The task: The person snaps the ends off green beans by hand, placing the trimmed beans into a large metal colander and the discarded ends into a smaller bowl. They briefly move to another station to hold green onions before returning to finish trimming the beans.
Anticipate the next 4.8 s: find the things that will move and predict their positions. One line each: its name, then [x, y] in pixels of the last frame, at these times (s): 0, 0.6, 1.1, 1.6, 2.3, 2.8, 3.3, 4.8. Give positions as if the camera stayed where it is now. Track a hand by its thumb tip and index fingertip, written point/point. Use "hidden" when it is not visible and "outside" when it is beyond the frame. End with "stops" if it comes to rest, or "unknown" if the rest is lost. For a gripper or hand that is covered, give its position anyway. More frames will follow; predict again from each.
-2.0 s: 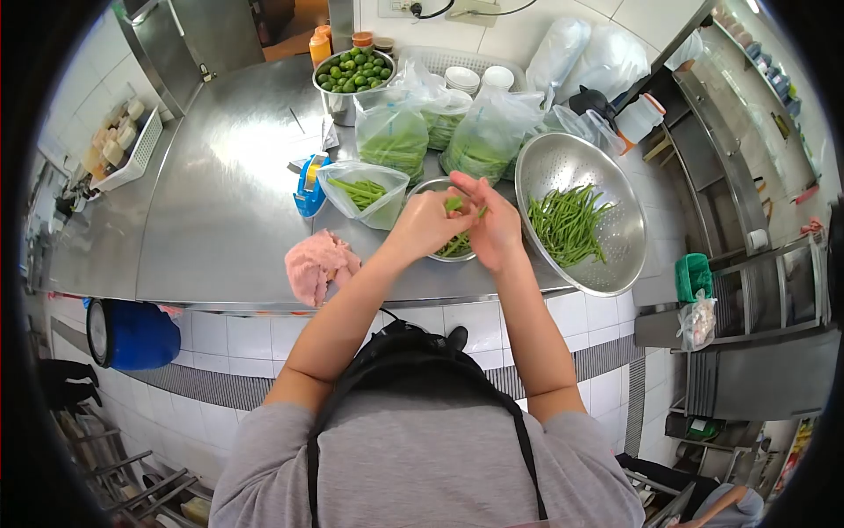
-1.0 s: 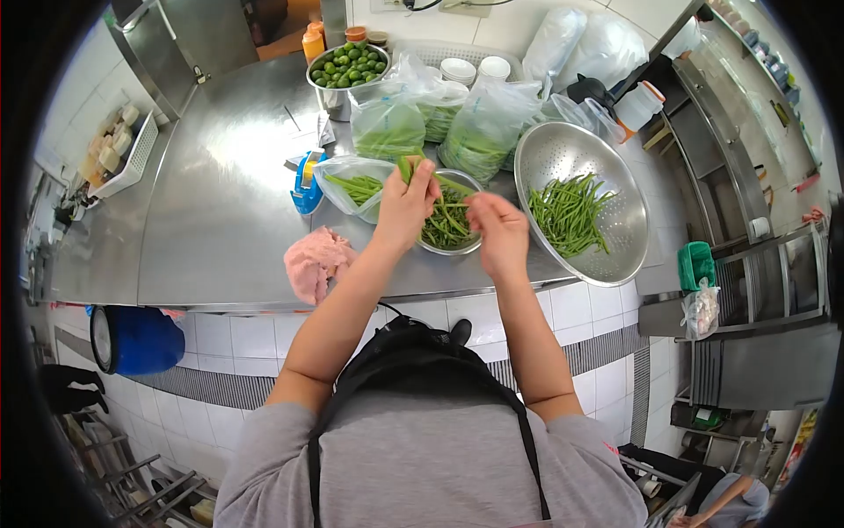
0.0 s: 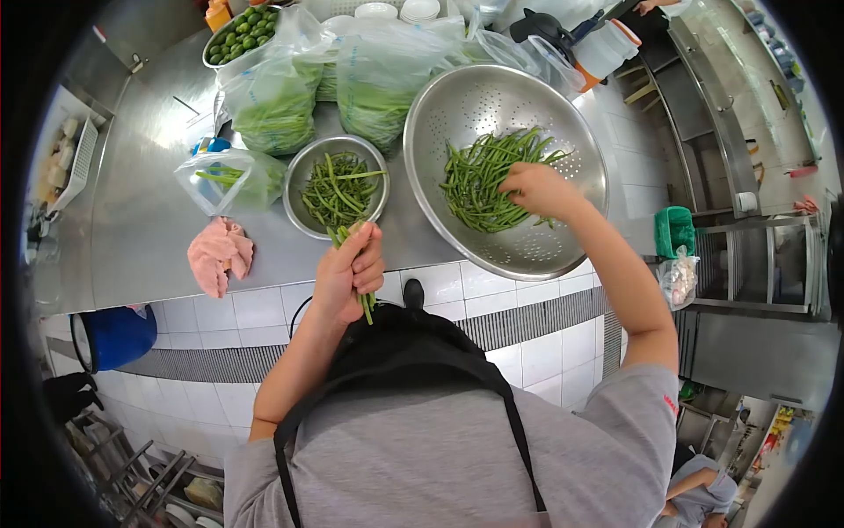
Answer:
bunch of green beans: [353, 268] [396, 265] [492, 125] [318, 181] [267, 207] [270, 205] [265, 187] [280, 173]
left hand: [361, 221]/[374, 234] [404, 217]/[417, 226] [517, 125]/[519, 129] [340, 184]/[333, 206] [276, 221]/[274, 233] [277, 211]/[271, 226] [282, 174]/[293, 177] [301, 149]/[300, 160]
right hand: [515, 192]/[509, 189] [520, 140]/[516, 141] [529, 96]/[521, 96] [378, 154]/[363, 144] [293, 187]/[283, 174] [323, 206]/[325, 195] [327, 183]/[326, 172] [310, 186]/[312, 183]

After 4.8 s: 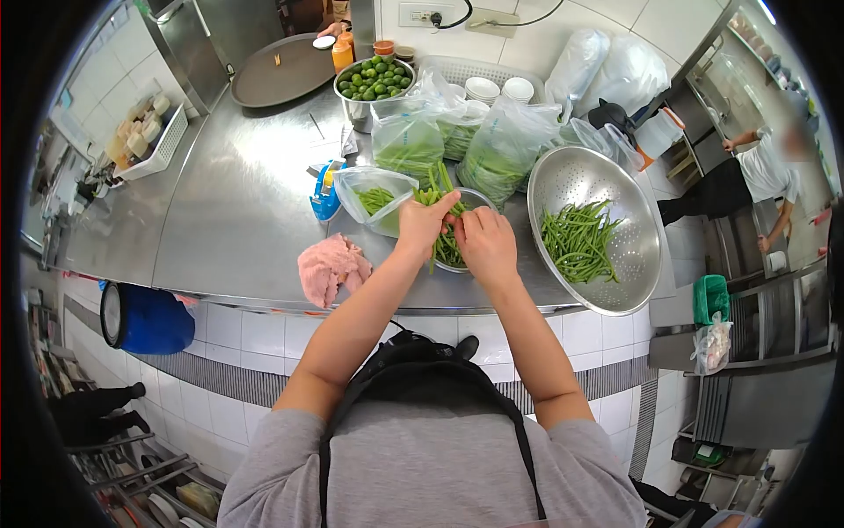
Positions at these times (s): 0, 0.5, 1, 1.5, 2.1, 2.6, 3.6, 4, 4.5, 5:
bunch of green beans: [434, 205] [434, 198] [431, 193] [435, 196] [456, 210] [443, 208] [436, 218] [453, 216] [465, 199] [460, 217]
left hand: [457, 189]/[453, 198] [445, 178]/[443, 187] [436, 170]/[444, 172] [431, 159]/[436, 168] [442, 171]/[455, 177] [448, 184]/[458, 176] [436, 186]/[447, 179] [454, 187]/[460, 180] [489, 209]/[478, 175] [448, 231]/[436, 182]
right hand: [459, 220]/[464, 218] [475, 227]/[474, 227] [484, 227]/[482, 218] [484, 230]/[477, 224] [473, 210]/[475, 200] [497, 236]/[506, 242] [454, 240]/[454, 234] [490, 198]/[487, 191] [504, 203]/[478, 190] [480, 191]/[462, 200]

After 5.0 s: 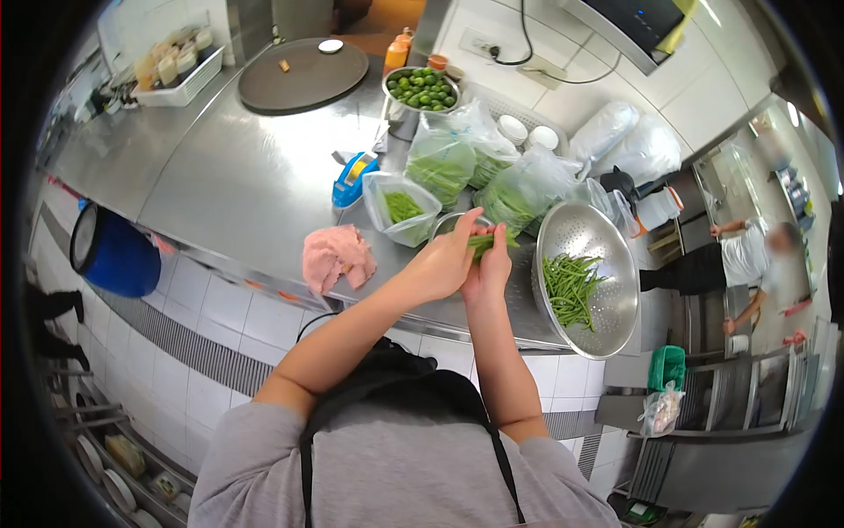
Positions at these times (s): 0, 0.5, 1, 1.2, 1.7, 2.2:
bunch of green beans: [485, 240] [408, 156] [412, 198] [408, 185] [402, 198] hidden
open clear plastic bag of green beans: [401, 209] [396, 209] [404, 188] [406, 177] [401, 187] [398, 190]
left hand: [476, 250]/[475, 203] [375, 175]/[364, 177] [384, 139]/[388, 135] [384, 121]/[388, 115] [391, 129]/[394, 128] [378, 138]/[381, 134]
right hand: [505, 222]/[489, 225] [406, 148]/[404, 157] [411, 197]/[419, 176] [419, 173]/[434, 163] [405, 181]/[403, 179] [406, 178]/[406, 176]

